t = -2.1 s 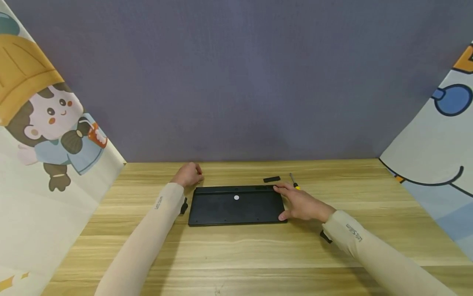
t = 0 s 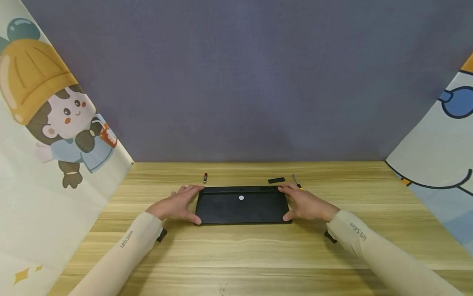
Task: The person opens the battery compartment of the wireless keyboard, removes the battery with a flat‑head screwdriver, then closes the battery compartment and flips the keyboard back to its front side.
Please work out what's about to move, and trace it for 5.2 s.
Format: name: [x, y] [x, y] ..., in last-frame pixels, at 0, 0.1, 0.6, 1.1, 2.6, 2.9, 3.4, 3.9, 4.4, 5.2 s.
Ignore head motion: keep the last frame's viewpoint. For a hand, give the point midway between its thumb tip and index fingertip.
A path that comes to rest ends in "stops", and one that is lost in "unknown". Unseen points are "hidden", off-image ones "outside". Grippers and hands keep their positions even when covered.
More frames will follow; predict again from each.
right hand: [283, 204] [283, 204] [281, 191] [282, 179] [276, 179] [273, 182] [269, 183] [271, 179] [269, 185] [266, 196]

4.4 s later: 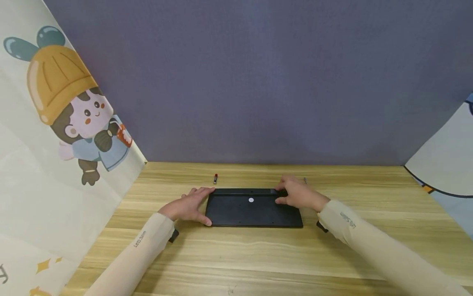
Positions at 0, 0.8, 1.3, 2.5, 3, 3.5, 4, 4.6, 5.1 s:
black wireless keyboard: [253, 207] [253, 207] [253, 207] [253, 207] [260, 200] [259, 200] [259, 192] [248, 190] [253, 180]
right hand: [278, 198] [274, 209] [273, 211] [259, 201] [258, 201] [260, 200] [262, 191] [255, 193] [259, 185]

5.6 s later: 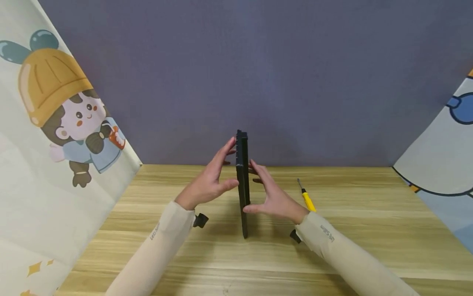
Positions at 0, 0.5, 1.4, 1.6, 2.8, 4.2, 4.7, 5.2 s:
black wireless keyboard: [244, 184] [240, 184] [240, 184] [241, 184] [244, 187] [266, 191] [269, 195] [262, 199]
left hand: [237, 157] [235, 163] [236, 167] [237, 169] [243, 177] [261, 198] [254, 206] [241, 211]
right hand: [248, 186] [246, 176] [247, 168] [248, 166] unknown

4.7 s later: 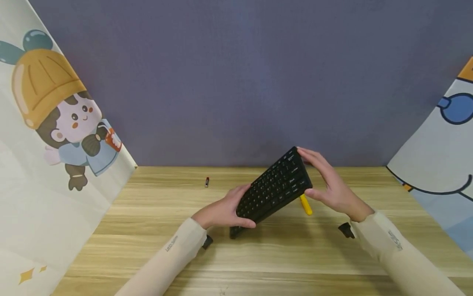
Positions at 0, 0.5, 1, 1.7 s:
black wireless keyboard: [269, 193] [262, 197] [254, 201] [249, 208]
left hand: [255, 204] [241, 209] [232, 209] [231, 210]
right hand: [304, 171] [302, 184] [296, 194] [289, 209]

